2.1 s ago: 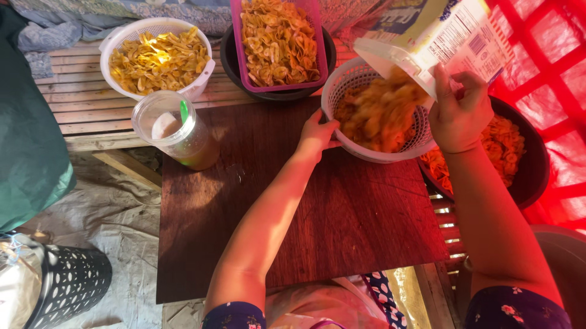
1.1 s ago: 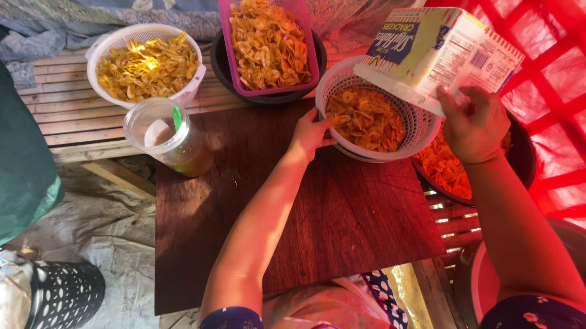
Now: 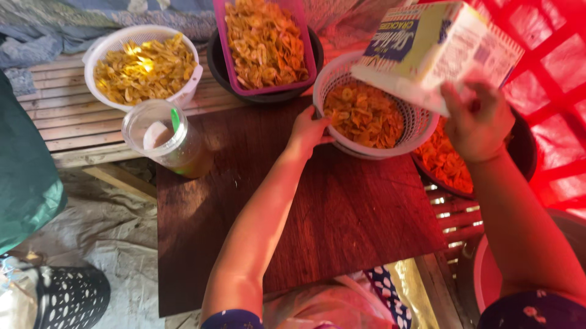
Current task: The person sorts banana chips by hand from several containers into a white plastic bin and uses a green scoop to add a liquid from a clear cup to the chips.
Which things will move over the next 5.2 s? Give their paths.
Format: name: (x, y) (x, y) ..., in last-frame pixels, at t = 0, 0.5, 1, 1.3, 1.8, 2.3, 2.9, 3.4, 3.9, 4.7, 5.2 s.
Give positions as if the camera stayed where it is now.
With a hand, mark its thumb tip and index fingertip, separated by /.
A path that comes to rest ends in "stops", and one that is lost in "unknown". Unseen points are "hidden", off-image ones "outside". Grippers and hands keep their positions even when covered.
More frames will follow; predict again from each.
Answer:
white square plastic cracker bin: (436, 55) (440, 62) (387, 59) (282, 110) (277, 151) (279, 146) stops
handful of banana chips: hidden hidden hidden hidden hidden hidden hidden (470, 154) (506, 152) (286, 138) (270, 160)
left hand: (330, 116)/(329, 109) (331, 117)/(327, 106) (300, 87)/(278, 55) (237, 139)/(216, 101) (242, 171)/(227, 148) (245, 166)/(231, 145) stops
right hand: (462, 106)/(446, 89) (464, 102)/(446, 82) (426, 86)/(440, 36) (387, 78)/(381, 61) (442, 135)/(479, 136) (429, 157)/(467, 136) (436, 153)/(454, 138) (457, 147)/(466, 137) (505, 131)/(509, 123) (272, 128)/(272, 109) (376, 92)/(369, 74)

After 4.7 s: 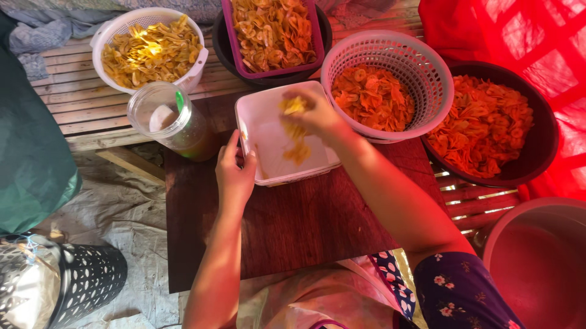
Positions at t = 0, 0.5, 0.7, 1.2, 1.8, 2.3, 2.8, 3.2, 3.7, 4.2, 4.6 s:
clear plastic cup of brown liquid: (176, 124) (176, 124) (176, 124) (176, 124) (176, 124) (176, 124) (176, 124) (176, 124) (176, 124) (176, 124) (187, 129)
handful of banana chips: (295, 126) (279, 148) (279, 148) (279, 148) (279, 148) (279, 148) (279, 148) (279, 148) (279, 148) hidden hidden
handful of banana chips: hidden hidden hidden hidden hidden hidden (491, 125) (526, 74) (293, 122) hidden hidden
left hand: (252, 153)/(238, 131) (254, 154)/(241, 132) (255, 154)/(242, 132) (254, 154)/(242, 132) (254, 153)/(241, 131) (255, 152)/(242, 131) (253, 153)/(240, 131) (252, 151)/(239, 131) (251, 153)/(239, 134) (149, 118)/(120, 104) (146, 113)/(148, 115)
right hand: (282, 115)/(281, 95) (391, 76)/(384, 57) (487, 63)/(502, 54) (443, 132)/(475, 105) (442, 136)/(471, 114) (443, 135)/(466, 113) (488, 114)/(505, 102) (521, 71)/(541, 51) (291, 137)/(288, 102) (276, 126)/(268, 112) (183, 112)/(172, 109)

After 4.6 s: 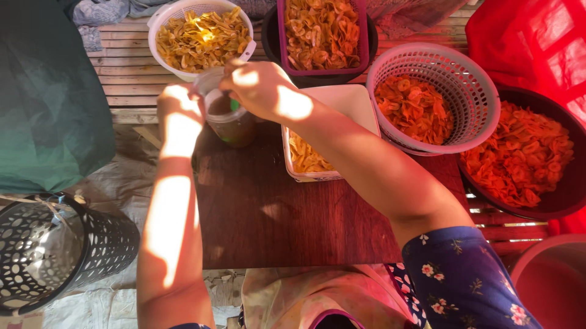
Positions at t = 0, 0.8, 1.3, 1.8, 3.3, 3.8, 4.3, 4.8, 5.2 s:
clear plastic cup of brown liquid: (229, 113) (257, 107) (260, 106) stops
green plastic scoop: (234, 103) (257, 119) (264, 116) (270, 105) (264, 106) (267, 103) (300, 92) (343, 106) (270, 100)
left hand: (196, 92)/(197, 94) (238, 98)/(235, 84) (242, 93)/(238, 82) (233, 85)/(236, 92) (241, 89)/(238, 81) (237, 84)/(237, 86) (230, 78)/(234, 86) (236, 84)/(232, 89) (240, 89)/(239, 81)
right hand: (235, 95)/(225, 91) (265, 108)/(270, 105) (274, 110)/(267, 105) (307, 98)/(302, 98) (272, 104)/(265, 97) (296, 89)/(292, 90) (348, 86)/(342, 84) (372, 121)/(368, 112) (284, 100)/(279, 93)

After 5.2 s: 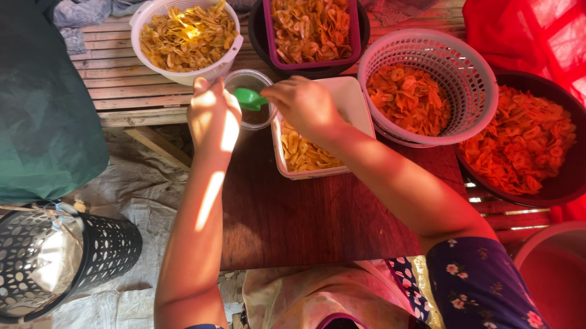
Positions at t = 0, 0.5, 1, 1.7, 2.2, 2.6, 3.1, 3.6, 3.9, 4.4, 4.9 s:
white square plastic cracker bin: (323, 129) (323, 129) (323, 129) (323, 129) (317, 128) (312, 102) (303, 101) (301, 103) (301, 107) (306, 114) (309, 112)
clear plastic cup of brown liquid: (245, 101) (240, 101) (237, 105) (226, 100) (203, 105) stops
green plastic scoop: (253, 99) (250, 95) (313, 100) (229, 84) (213, 117) stops
left hand: (223, 88)/(222, 80) (212, 84)/(218, 89) (212, 90)/(210, 91) (194, 83)/(193, 81) (196, 111)/(184, 117) (265, 133)/(263, 121) (254, 121)/(249, 103) (254, 129)/(244, 105) (256, 131)/(247, 110) (257, 137)/(254, 115) (282, 118)/(252, 103)
right hand: (270, 97)/(265, 91) (291, 78)/(288, 78) (354, 92)/(351, 89) (259, 77)/(252, 58) (353, 141)/(367, 119) (367, 127)/(381, 95) (352, 118)/(358, 88) (356, 128)/(355, 90) (355, 133)/(355, 99) (355, 140)/(358, 107) (354, 139)/(364, 105)

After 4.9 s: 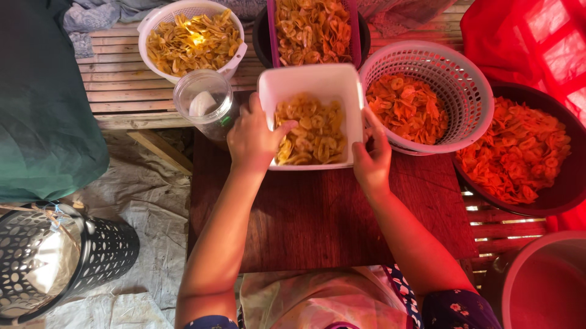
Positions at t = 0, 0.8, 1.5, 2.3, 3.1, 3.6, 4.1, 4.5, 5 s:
white square plastic cracker bin: (311, 117) (308, 113) (308, 116) (310, 122) (310, 117) (307, 128) (310, 129) (306, 121) (310, 129)
left hand: (285, 123)/(257, 107) (263, 135)/(261, 118) (262, 138)/(259, 122) (262, 132)/(260, 118) (263, 136)/(261, 122) (263, 142)/(261, 127) (264, 143)/(262, 126) (261, 144)/(257, 128) (265, 145)/(261, 131)
right hand: (355, 144)/(366, 112) (362, 141)/(365, 110) (360, 145)/(363, 115) (360, 139)/(361, 109) (360, 145)/(363, 116) (359, 149)/(360, 122) (360, 146)/(360, 119) (360, 152)/(362, 125) (360, 153)/(360, 126)

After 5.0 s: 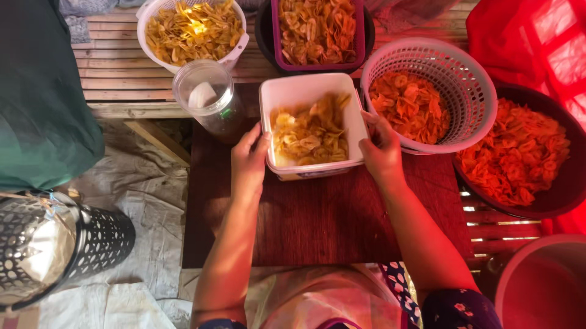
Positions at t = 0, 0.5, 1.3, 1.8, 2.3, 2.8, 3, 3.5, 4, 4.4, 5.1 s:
right hand: (363, 149)/(363, 122) (367, 145)/(368, 118) (369, 142)/(371, 114) (366, 146)/(370, 119) (364, 153)/(366, 124) (365, 149)/(365, 120) (365, 152)/(366, 121) (362, 151)/(364, 119) (363, 139)/(365, 108) (365, 141)/(368, 108) (365, 147)/(366, 118)

